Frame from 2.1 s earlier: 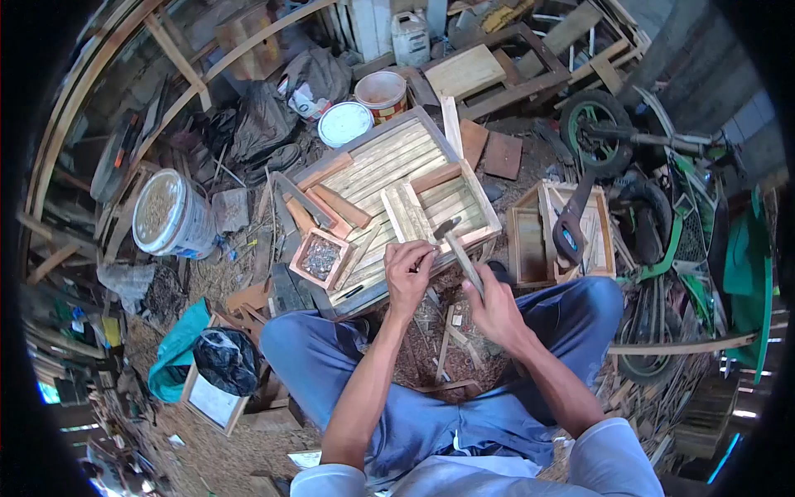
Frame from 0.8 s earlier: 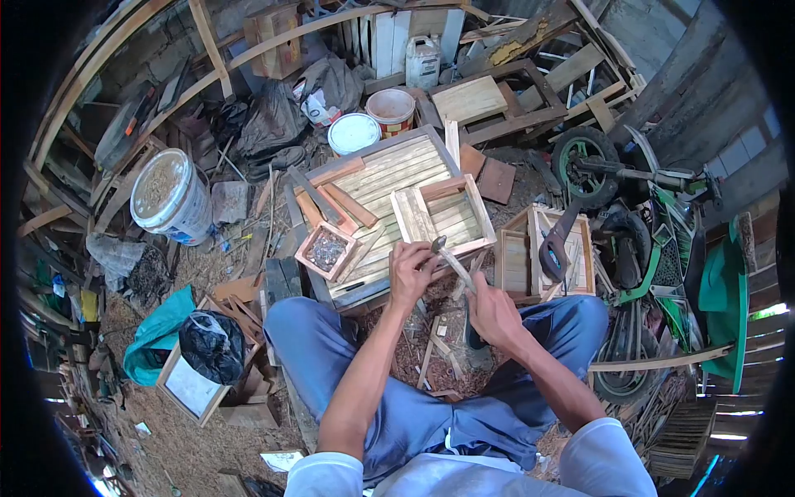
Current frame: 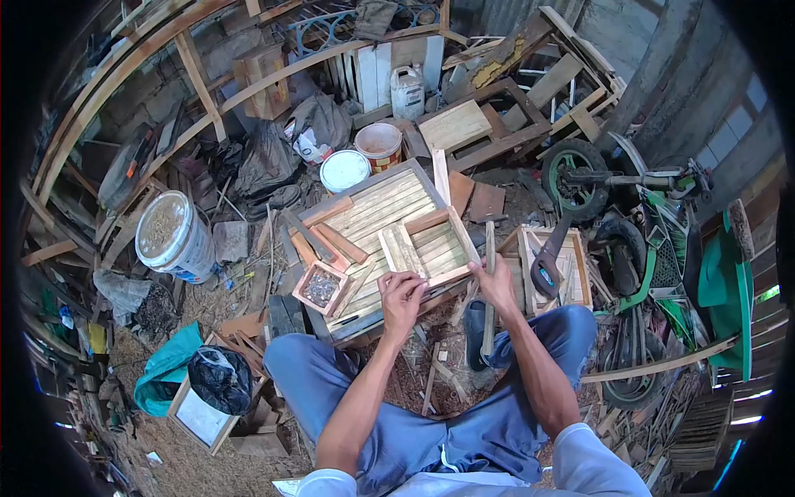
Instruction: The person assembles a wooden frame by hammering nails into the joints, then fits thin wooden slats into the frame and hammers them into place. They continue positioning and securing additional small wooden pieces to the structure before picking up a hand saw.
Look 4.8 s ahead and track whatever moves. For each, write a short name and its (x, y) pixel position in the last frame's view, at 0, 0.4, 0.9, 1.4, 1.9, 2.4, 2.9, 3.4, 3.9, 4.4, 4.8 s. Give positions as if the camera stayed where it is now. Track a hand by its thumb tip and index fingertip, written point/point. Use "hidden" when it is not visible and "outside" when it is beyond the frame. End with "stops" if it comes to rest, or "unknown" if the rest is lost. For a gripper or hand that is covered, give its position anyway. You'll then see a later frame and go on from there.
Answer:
wooden-handled hammer: (491, 267) (512, 271) (516, 273) (472, 295) (472, 294) (471, 295) (473, 294) (472, 295) (471, 294) (473, 295) (477, 290)
small wooden frame with slats: (430, 250) (453, 246) (458, 248) stops
left hand: (423, 287)/(422, 283) (441, 280)/(442, 275) stops
right hand: (470, 263)/(483, 261) (489, 268)/(501, 265) (506, 267)/(517, 270) (472, 308)/(483, 307) (470, 307)/(480, 306) (474, 309)/(483, 307) (473, 306)/(483, 303) (474, 307)/(483, 301) (472, 306)/(480, 301) (475, 306)/(483, 301) (477, 304)/(486, 296)

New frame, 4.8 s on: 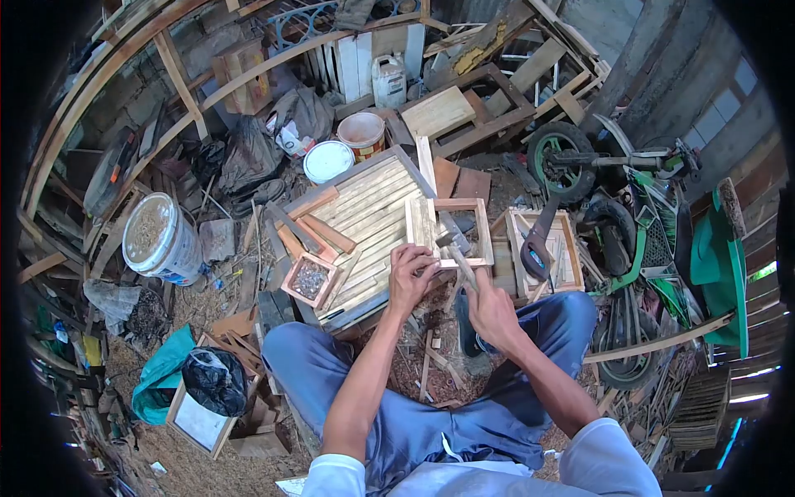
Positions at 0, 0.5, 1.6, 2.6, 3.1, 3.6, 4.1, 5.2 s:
wooden-handled hammer: (468, 273) (467, 275) (494, 251) (474, 268) (460, 280) stops
right hand: (469, 287)/(477, 279) (464, 289)/(473, 283) (483, 254)/(492, 250) (468, 281)/(478, 278) (463, 293)/(473, 290) stops

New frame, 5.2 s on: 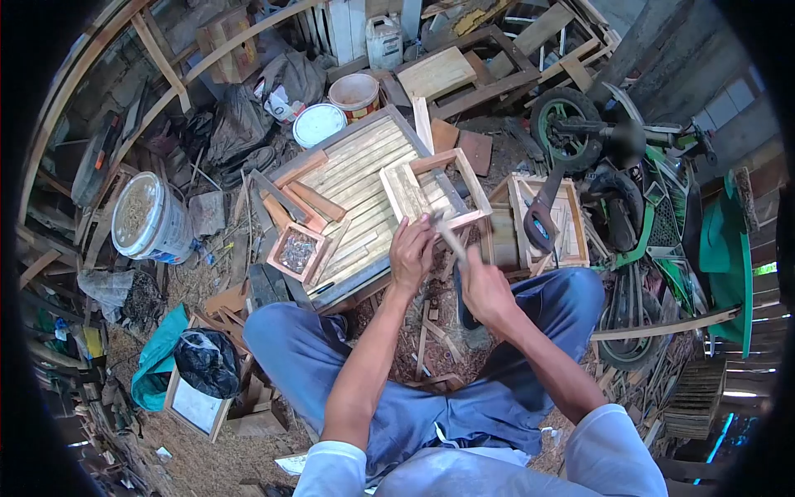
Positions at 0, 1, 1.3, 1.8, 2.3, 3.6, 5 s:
wooden-handled hammer: (460, 252) (465, 247) (462, 255) (465, 252) (460, 253) (489, 221) (492, 233)
left hand: (431, 238)/(431, 235) (431, 238)/(433, 233) (431, 238)/(434, 233) (431, 238)/(433, 234) (432, 237)/(432, 235) (444, 240)/(438, 212) (468, 235)/(456, 205)
right hand: (464, 266)/(473, 261) (467, 266)/(476, 261) (467, 270)/(475, 263) (467, 266)/(478, 262) (465, 267)/(474, 260) (482, 221)/(487, 213) (491, 245)/(495, 243)

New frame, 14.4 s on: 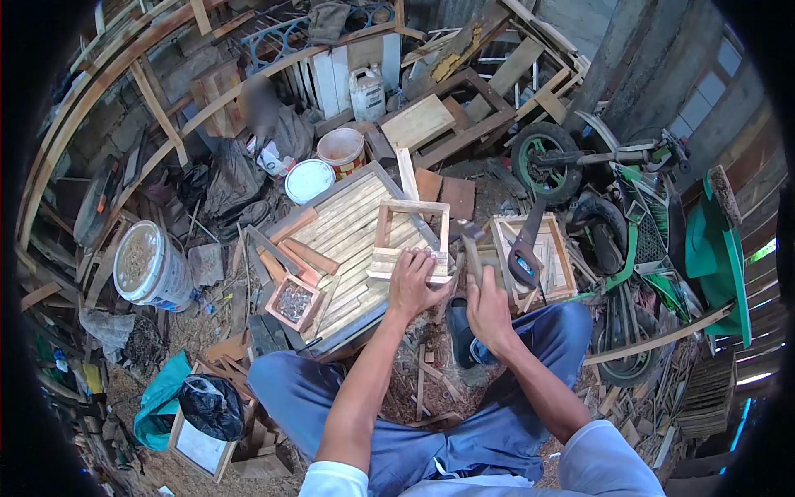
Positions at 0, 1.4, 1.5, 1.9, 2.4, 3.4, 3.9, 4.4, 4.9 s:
wooden-handled hammer: (473, 265) (475, 272) (464, 279) (466, 275) (467, 275) (477, 268) (471, 277) (475, 267) (467, 270)
small wooden frame with slats: (411, 241) (411, 241) (412, 241) (412, 240) (412, 240) (414, 241) (417, 240) (408, 225) (404, 240)
left hand: (447, 285)/(432, 261) (446, 284)/(431, 264) (448, 284)/(432, 264) (447, 284)/(431, 263) (446, 285)/(430, 266) (446, 284)/(431, 263) (404, 285)/(402, 250) (419, 276)/(404, 238) (425, 239)/(405, 248)
right hand: (468, 284)/(477, 282) (465, 287)/(473, 284) (465, 293)/(474, 289) (468, 287)/(476, 282) (466, 290)/(475, 285) (473, 278)/(479, 277) (447, 276)/(459, 276) (451, 265)/(464, 258) (441, 270)/(456, 263)

